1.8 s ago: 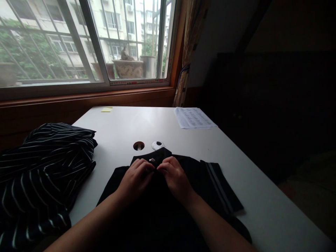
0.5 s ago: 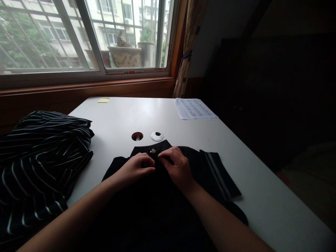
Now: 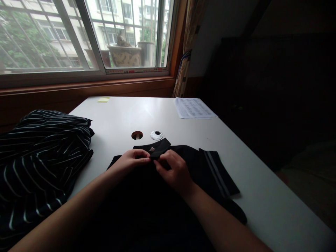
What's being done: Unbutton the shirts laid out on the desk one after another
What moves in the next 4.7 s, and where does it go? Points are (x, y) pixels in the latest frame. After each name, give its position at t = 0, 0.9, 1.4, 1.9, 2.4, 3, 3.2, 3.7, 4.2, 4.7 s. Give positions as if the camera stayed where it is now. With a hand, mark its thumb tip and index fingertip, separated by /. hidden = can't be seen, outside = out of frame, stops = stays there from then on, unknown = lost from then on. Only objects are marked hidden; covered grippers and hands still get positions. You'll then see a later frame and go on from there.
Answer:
left hand: (153, 160)/(151, 160) (153, 159)/(152, 162) (153, 159)/(151, 162) (152, 159)/(152, 161) (150, 157)/(149, 159) (151, 160)/(151, 161) (151, 161)/(151, 161) (147, 155)/(151, 151) (148, 157)/(147, 163) (148, 157)/(147, 163)
right hand: (158, 161)/(160, 164) (155, 164)/(154, 166) (152, 163)/(152, 159) (154, 161)/(153, 157) (154, 163)/(151, 162) (163, 162)/(158, 151) (160, 164)/(152, 158) (158, 162)/(153, 159) (159, 162)/(155, 160) (161, 156)/(159, 155)

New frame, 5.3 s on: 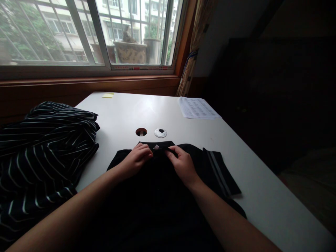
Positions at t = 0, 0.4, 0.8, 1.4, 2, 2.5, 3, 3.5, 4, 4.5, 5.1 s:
left hand: (153, 155)/(152, 161) (153, 155)/(152, 161) (153, 156)/(151, 161) (153, 155)/(152, 161) (151, 151)/(151, 157) (149, 146)/(148, 154) (140, 139)/(139, 147) (139, 139)/(139, 145) (144, 142)/(144, 142) (154, 160)/(151, 160) (154, 160)/(150, 160)
right hand: (167, 151)/(164, 151) (167, 151)/(165, 151) (167, 150)/(166, 151) (170, 149)/(168, 149) (172, 148)/(170, 148) (174, 152)/(169, 151) (173, 157)/(167, 157) (176, 149)/(174, 148) (158, 167)/(151, 153) (166, 156)/(162, 154) (165, 158)/(164, 152)

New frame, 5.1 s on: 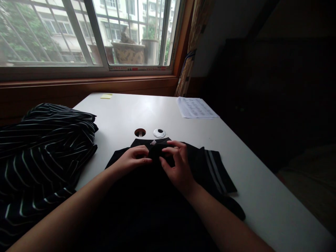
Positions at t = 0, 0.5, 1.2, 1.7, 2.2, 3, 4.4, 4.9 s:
right hand: (164, 158)/(163, 152) (157, 167)/(155, 163) (156, 165)/(157, 161) (155, 166)/(156, 163) (155, 164)/(155, 163) (161, 161)/(156, 154) (168, 154)/(165, 152) (168, 153)/(165, 152)

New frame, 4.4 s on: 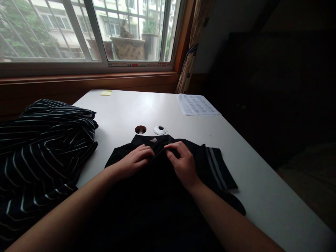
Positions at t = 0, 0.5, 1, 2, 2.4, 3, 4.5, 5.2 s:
left hand: (151, 159)/(154, 160) (150, 157)/(154, 159) (147, 153)/(151, 155) (153, 162)/(155, 163) (152, 157)/(154, 161) (154, 158)/(153, 161) (150, 153)/(152, 154) (150, 152)/(151, 154)
right hand: (169, 150)/(166, 149) (169, 150)/(166, 148) (167, 155)/(164, 153) (159, 163)/(156, 162) (159, 165)/(154, 162) (158, 167)/(151, 166) (161, 160)/(156, 157) (158, 165)/(156, 164)

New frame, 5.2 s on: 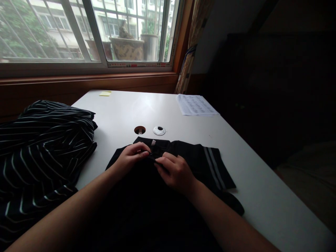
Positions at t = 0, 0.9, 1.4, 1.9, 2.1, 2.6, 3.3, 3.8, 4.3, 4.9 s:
black polo shirt with gray-striped cuffs: (159, 194) (159, 194) (159, 194) (159, 194) (159, 195) (159, 194) (159, 194) (159, 193) (159, 196) (161, 207)
left hand: (149, 153)/(150, 154) (149, 153)/(150, 155) (151, 153)/(151, 156) (151, 154)/(150, 158) (151, 155)/(150, 159) (143, 148)/(145, 149) (149, 151)/(147, 152) (150, 154)/(144, 163) (148, 152)/(145, 161) (153, 179)/(153, 180)
right hand: (158, 165)/(155, 164) (160, 164)/(152, 161) (157, 164)/(152, 158) (159, 162)/(154, 161) (158, 165)/(152, 165) (165, 155)/(162, 155) (168, 154)/(168, 146) (160, 170)/(154, 169) (156, 176)/(154, 171) (157, 175)/(157, 174)

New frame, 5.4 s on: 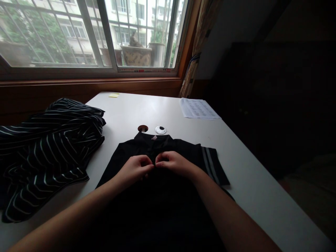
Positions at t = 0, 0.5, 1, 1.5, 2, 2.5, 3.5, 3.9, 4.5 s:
left hand: (157, 167)/(154, 169) (155, 166)/(152, 168) (157, 166)/(153, 168) (156, 165)/(153, 167) (155, 164)/(153, 170) (153, 170)/(152, 170) (150, 167)/(158, 159) (146, 162)/(155, 154) (146, 156)/(148, 151)
right hand: (157, 165)/(156, 165) (157, 165)/(156, 165) (157, 164)/(156, 165) (156, 164)/(155, 166) (155, 166)/(154, 167) (158, 164)/(151, 154) (164, 159)/(160, 158) (166, 159)/(163, 158) (166, 152)/(163, 147)

